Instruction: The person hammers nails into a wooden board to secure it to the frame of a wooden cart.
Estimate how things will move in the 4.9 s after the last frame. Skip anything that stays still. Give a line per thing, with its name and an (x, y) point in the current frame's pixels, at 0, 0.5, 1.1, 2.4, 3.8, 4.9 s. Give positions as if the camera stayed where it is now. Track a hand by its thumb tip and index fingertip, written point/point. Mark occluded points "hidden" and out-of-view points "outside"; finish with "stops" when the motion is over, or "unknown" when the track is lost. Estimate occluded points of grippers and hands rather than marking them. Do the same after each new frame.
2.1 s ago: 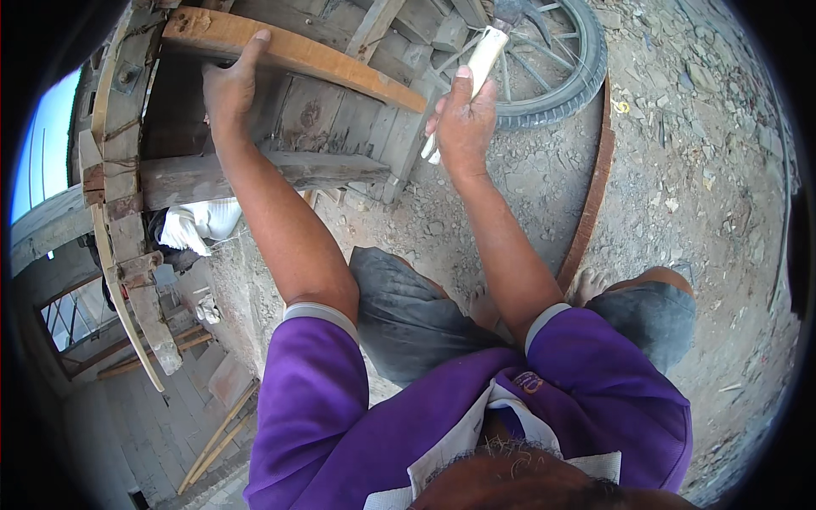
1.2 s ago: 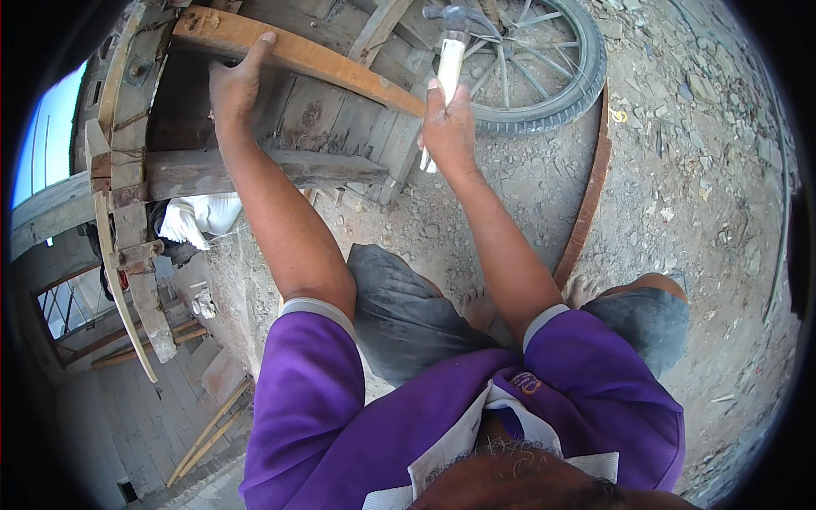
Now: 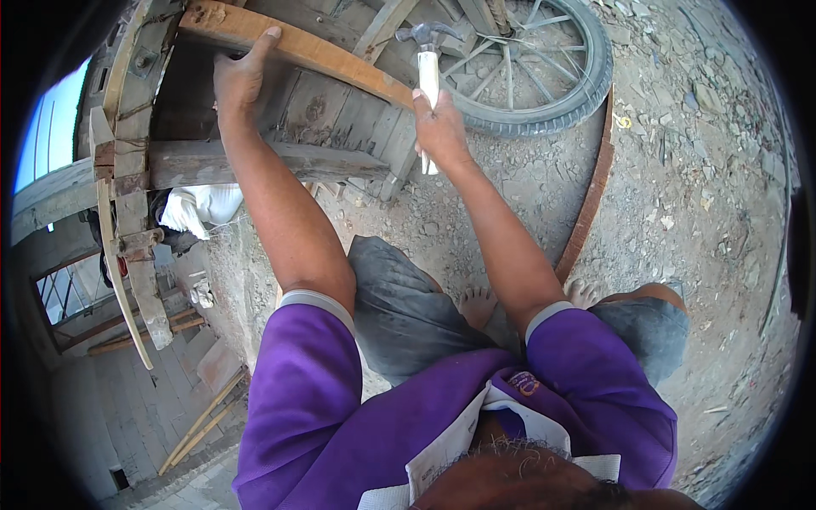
claw hammer with white handle: (428, 79) (473, 56) (423, 86) (468, 60) (455, 57) (484, 83)
right hand: (444, 76)/(450, 91) (455, 65)/(458, 83) (420, 89)/(431, 98) (430, 72)/(437, 87) (425, 76)/(427, 91) (458, 110)/(470, 106)

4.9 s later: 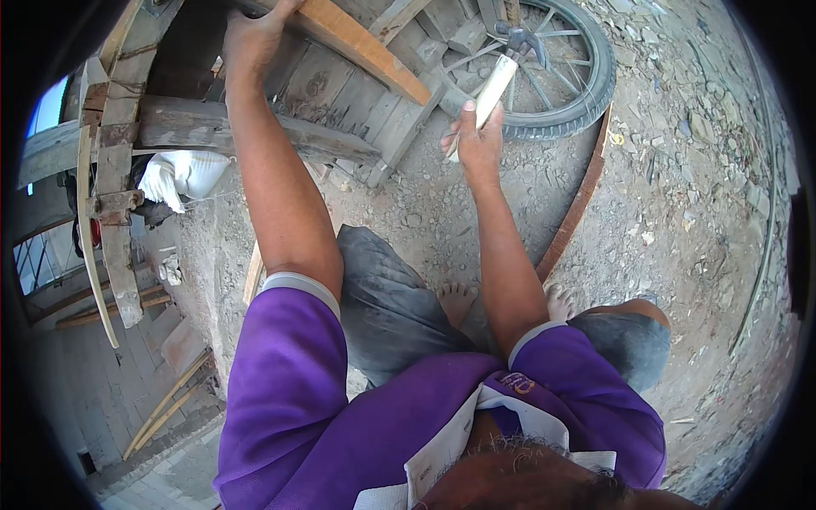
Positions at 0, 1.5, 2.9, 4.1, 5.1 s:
claw hammer with white handle: (493, 87) (488, 69) (495, 57) (446, 80) (529, 70)
right hand: (464, 108)/(474, 106) (463, 85)/(448, 103) (458, 73)/(447, 95) (420, 91)/(421, 103) (471, 81)/(451, 98)

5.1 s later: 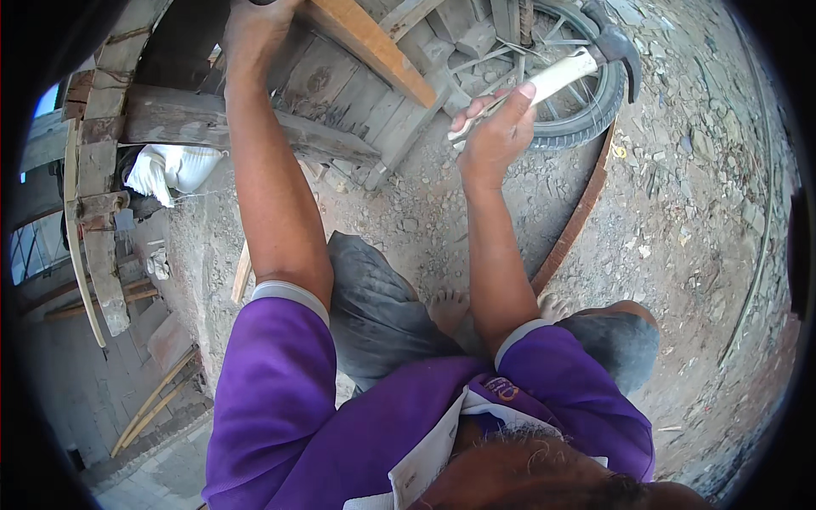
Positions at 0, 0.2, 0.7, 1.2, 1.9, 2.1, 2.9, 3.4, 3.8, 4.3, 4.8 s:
claw hammer with white handle: (548, 82) (453, 81) (557, 71) (437, 83) (438, 80) (513, 60) (550, 65) (423, 86) (502, 64) (537, 66) (436, 85)
right hand: (489, 88)/(465, 104) (439, 90)/(430, 113) (521, 76)/(491, 92) (454, 91)/(444, 113) (442, 93)/(433, 113) (490, 70)/(471, 93) (487, 73)/(471, 89) (464, 91)/(452, 102) (494, 77)/(474, 102) (504, 80)/(480, 102) (453, 92)/(448, 118)

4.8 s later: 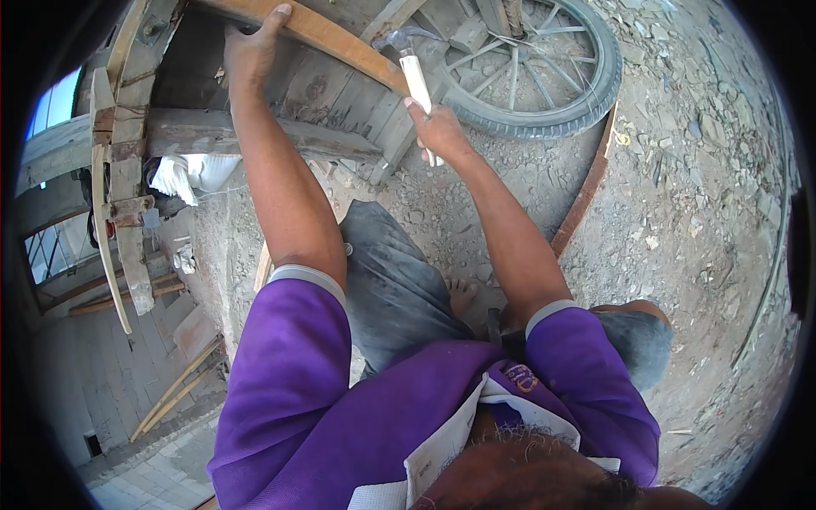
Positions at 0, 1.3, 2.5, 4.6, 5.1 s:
claw hammer with white handle: (416, 84) (642, 184) hidden (643, 221) (643, 221)
left hand: (284, 13)/(250, 12) (298, 22)/(249, 20) (306, 31)/(257, 31) outside outside
right hand: (431, 89)/(432, 114) (636, 194)/(645, 217) (263, 21)/outside unknown

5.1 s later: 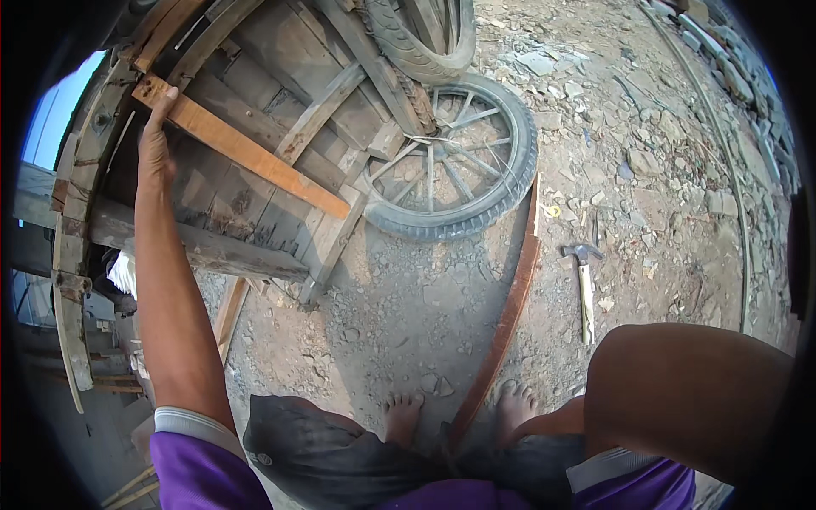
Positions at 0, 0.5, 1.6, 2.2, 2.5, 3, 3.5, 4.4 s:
left hand: (180, 79)/(176, 76) (193, 76)/(190, 75) (186, 80)/(196, 83) (181, 80)/(195, 83) (192, 71)/(196, 75) (191, 77)/(194, 78) (191, 74)/(194, 75) (187, 79)/(188, 80)

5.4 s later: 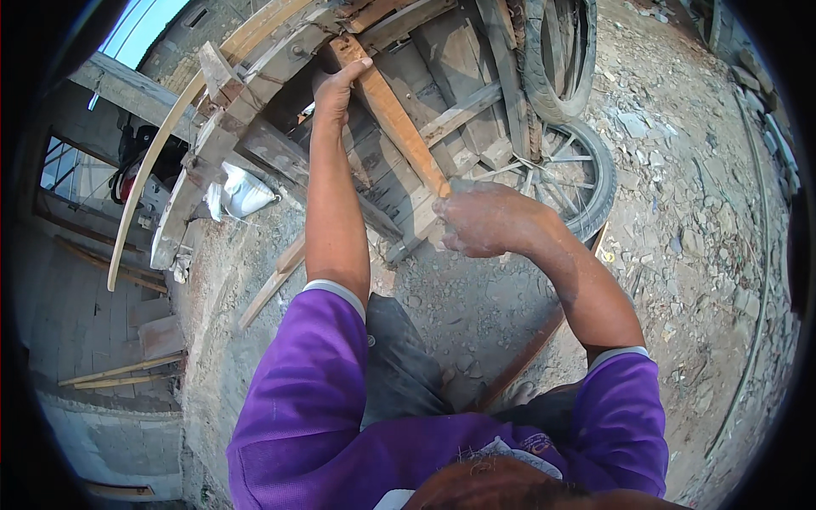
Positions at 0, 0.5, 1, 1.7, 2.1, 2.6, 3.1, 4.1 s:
left hand: (369, 62)/(365, 60) (377, 72)/(381, 77) (366, 392)/(347, 293) (164, 114)/(163, 116) (206, 110)/(216, 111) (209, 109)/(210, 117) (205, 112)/(209, 116) (204, 114)/(205, 117)
right hand: (450, 246)/(455, 222) (585, 217)/(595, 203) (549, 461)/(583, 434) (224, 84)/(249, 63) (233, 95)/(256, 79) (233, 103)/(261, 81) (231, 112)/(261, 87) (220, 115)/(246, 84)

